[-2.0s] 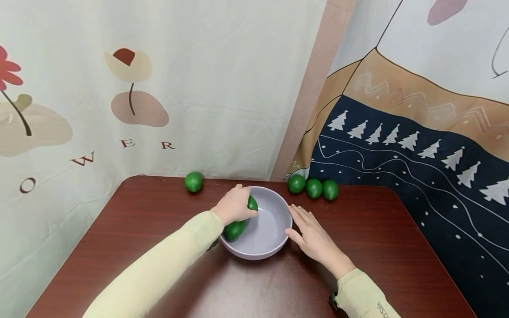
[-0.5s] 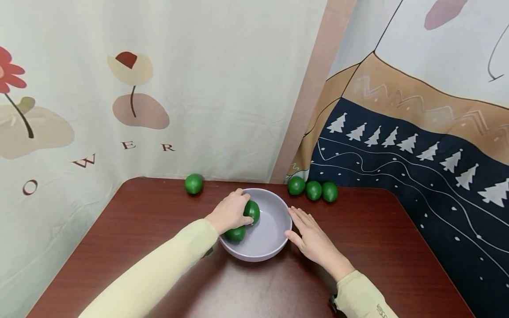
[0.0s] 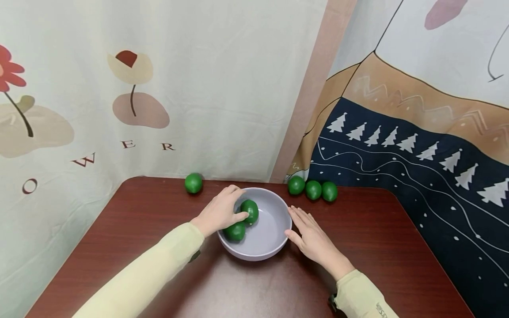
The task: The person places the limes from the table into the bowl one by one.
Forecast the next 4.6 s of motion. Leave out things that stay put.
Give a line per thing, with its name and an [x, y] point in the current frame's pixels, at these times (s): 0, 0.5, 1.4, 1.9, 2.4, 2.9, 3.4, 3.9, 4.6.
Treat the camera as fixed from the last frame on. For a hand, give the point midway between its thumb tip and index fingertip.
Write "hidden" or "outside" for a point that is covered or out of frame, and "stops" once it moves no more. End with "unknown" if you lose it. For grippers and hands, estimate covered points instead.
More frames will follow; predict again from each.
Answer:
left hand: [240, 203] [230, 196] [210, 188] [203, 185] [196, 183] [192, 182] stops

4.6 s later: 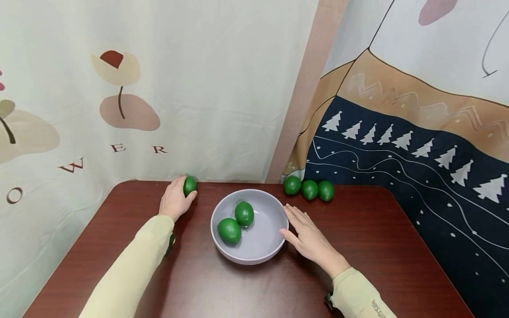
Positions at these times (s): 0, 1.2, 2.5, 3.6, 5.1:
green lime: [189, 185] [190, 191] [193, 193] [208, 187] [235, 191]
left hand: [182, 184] [184, 190] [188, 190] [203, 186] [230, 190]

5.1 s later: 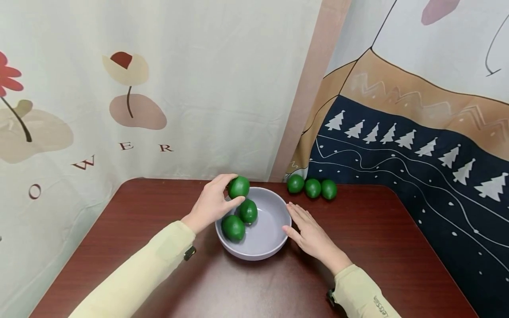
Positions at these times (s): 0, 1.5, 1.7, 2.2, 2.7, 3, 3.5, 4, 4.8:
green lime: [239, 188] [260, 192] [261, 194] [265, 199] [267, 203] [268, 205] [270, 208] [269, 211] [268, 213]
left hand: [234, 188] [256, 193] [257, 194] [262, 198] [264, 202] [266, 204] [267, 208] [265, 210] [265, 213]

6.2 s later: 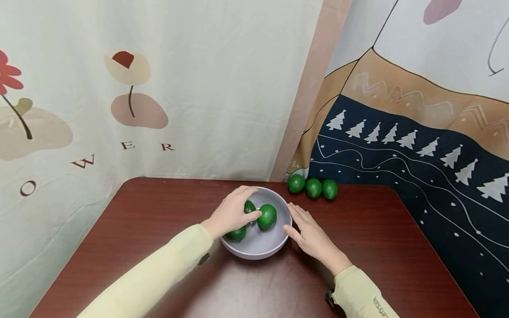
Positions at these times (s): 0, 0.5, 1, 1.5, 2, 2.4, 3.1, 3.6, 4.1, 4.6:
left hand: [253, 202] [242, 203] [229, 207] [219, 211] [215, 214] stops

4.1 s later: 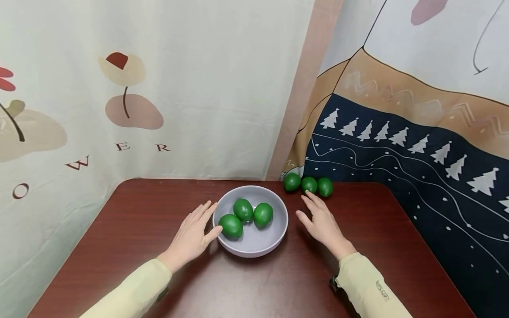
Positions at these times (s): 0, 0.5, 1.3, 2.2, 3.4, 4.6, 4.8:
right hand: [293, 205] [308, 195] [317, 188] [318, 184] [321, 186] [317, 191] [312, 192]

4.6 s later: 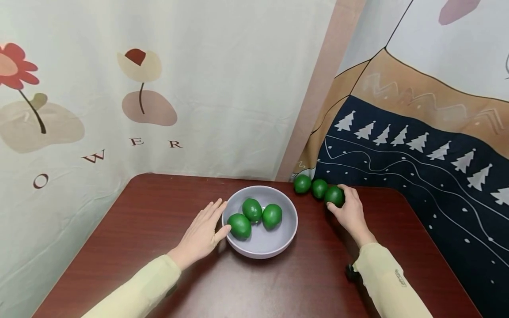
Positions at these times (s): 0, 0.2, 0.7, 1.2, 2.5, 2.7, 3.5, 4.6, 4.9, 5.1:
green lime: [335, 197] [331, 196] [323, 196] [317, 197] [298, 207] [295, 209] [285, 220] [276, 227] [273, 230] [271, 231]
right hand: [328, 195] [324, 195] [316, 194] [310, 195] [291, 205] [288, 208] [276, 218] [266, 226] [262, 229] [261, 230]

